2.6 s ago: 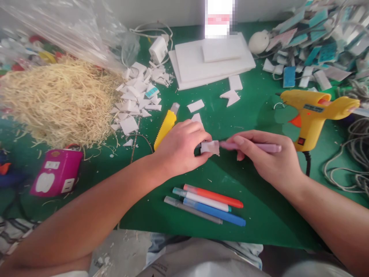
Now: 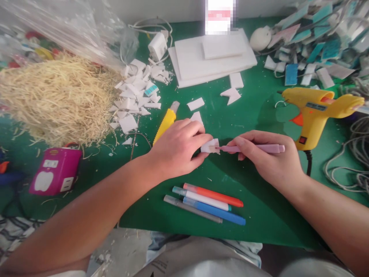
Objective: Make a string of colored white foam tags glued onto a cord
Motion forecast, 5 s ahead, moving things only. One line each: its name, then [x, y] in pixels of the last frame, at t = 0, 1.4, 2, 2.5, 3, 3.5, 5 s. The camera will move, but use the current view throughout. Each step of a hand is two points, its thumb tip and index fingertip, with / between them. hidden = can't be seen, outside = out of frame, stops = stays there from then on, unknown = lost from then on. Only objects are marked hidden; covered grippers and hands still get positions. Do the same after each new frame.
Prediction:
left hand: [205, 148]/[209, 143] [202, 147]/[209, 140] [200, 147]/[211, 135] [200, 147]/[205, 143] [200, 148]/[205, 144] [200, 148]/[208, 141] [201, 146]/[213, 128]
right hand: [230, 139]/[230, 149] [229, 133]/[228, 142] [231, 132]/[230, 146] [230, 135]/[228, 145] [229, 136]/[229, 149] [230, 132]/[229, 144] [228, 149]/[219, 143]

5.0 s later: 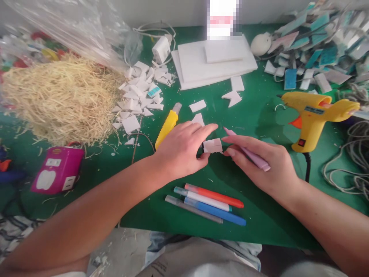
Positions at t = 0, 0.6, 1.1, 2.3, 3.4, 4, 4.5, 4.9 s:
pink marker: [247, 150] [253, 138] [247, 128] [240, 129] [237, 135] [271, 141] [248, 144] [252, 147]
pink-colored foam strip: [212, 142] [210, 135] [213, 138] [224, 135] [220, 141] stops
pink-colored foam strip: [213, 149] [226, 137] [227, 135] [221, 141] [219, 148] stops
left hand: [203, 147]/[214, 129] [204, 138]/[213, 127] [207, 140]/[215, 126] [209, 141]/[220, 128] [209, 147]/[211, 137] stops
right hand: [230, 150]/[220, 144] [237, 144]/[230, 130] [230, 142]/[228, 120] [226, 144]/[221, 124] [232, 147]/[216, 132] [271, 124]/[244, 131] [232, 139]/[235, 144] [232, 134]/[236, 146]

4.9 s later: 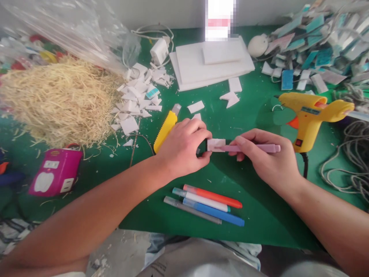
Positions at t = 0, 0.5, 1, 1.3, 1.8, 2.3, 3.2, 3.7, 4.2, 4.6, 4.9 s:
pink marker: [249, 148] [248, 145] [250, 150] [251, 150] [250, 151] [250, 150] [249, 145] [250, 142] [254, 147] [252, 140] [250, 140]
right hand: [229, 135]/[233, 147] [232, 136]/[234, 146] [230, 135]/[235, 148] [231, 135]/[235, 149] [229, 136]/[233, 149] [230, 136]/[234, 148] [232, 132]/[235, 148] [234, 130]/[237, 144] [234, 131]/[238, 147] [234, 128]/[238, 140] [233, 128]/[238, 141]

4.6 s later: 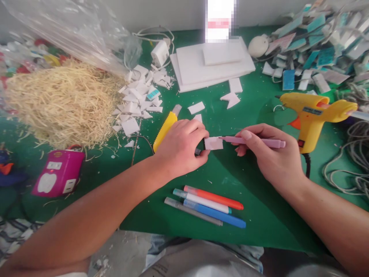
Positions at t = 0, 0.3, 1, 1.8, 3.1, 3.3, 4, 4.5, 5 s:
right hand: [235, 129]/[239, 141] [234, 129]/[239, 142] [235, 129]/[240, 146] [236, 128]/[242, 148] [241, 127]/[244, 143] [240, 127]/[244, 146] [240, 127]/[244, 146] [240, 126]/[245, 146] [240, 130]/[243, 149]

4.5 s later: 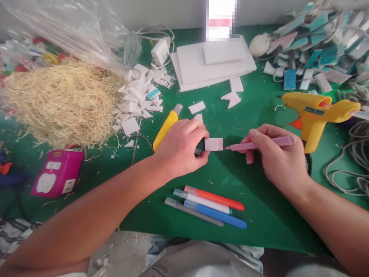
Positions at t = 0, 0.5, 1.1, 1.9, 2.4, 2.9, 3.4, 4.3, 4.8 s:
pink marker: [261, 144] [258, 144] [264, 140] [269, 134] stops
wide white foam rectangle: [236, 85] [236, 85] [236, 85] [236, 85] [236, 85] [225, 90] [214, 95] [209, 98] [212, 98]
narrow white foam strip: [197, 108] [197, 108] [197, 108] [197, 108] [210, 103] [209, 103] [209, 103] [209, 105] [212, 105]
left hand: [204, 146]/[206, 141] [204, 145]/[206, 141] [207, 146]/[211, 136] [186, 116]/[190, 108] [201, 102]/[207, 102] unknown
right hand: [241, 126]/[246, 146] [241, 130]/[244, 149] [254, 122]/[244, 136] [246, 136]/[244, 131] stops

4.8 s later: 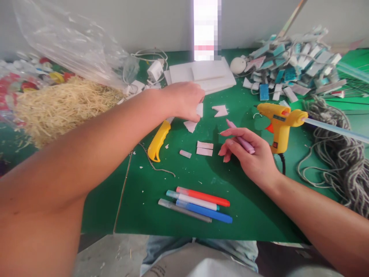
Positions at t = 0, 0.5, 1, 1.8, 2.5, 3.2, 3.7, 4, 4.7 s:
pink marker: [240, 136] [241, 136] [242, 136] [232, 154] [223, 158] [208, 178] [210, 193] [208, 193] [208, 179]
wide white foam rectangle: [199, 109] [198, 144] [208, 145] [203, 152] stops
narrow white foam strip: [199, 115] [195, 154] [209, 167] [203, 163] stops
translucent marker cap: [185, 154] hidden hidden [187, 152] [192, 154] [191, 170] [192, 180] [192, 187] [193, 180]
red marker: [204, 196] [204, 196] [204, 196] [204, 196] [204, 196] [204, 196] [204, 196] [204, 196] [210, 184]
white marker with teal ends: [193, 200] [193, 200] [193, 200] [193, 200] [193, 200] [193, 200] [193, 200] [193, 200] [206, 190]
left hand: [196, 118]/[200, 108] [189, 152]/[196, 141] [204, 168]/[205, 160] [183, 150]/[185, 154] [201, 158]/[197, 154] [193, 171]/[192, 172] [185, 195]/[178, 204] [171, 189]/[169, 197] [176, 186]/[172, 194]
right hand: [223, 140]/[222, 138] [225, 140]/[223, 136] [226, 141]/[224, 137] [230, 152]/[222, 150] [226, 162]/[215, 156] [247, 150]/[226, 149] [231, 144]/[222, 149] [228, 145]/[221, 151] [227, 147]/[219, 151]

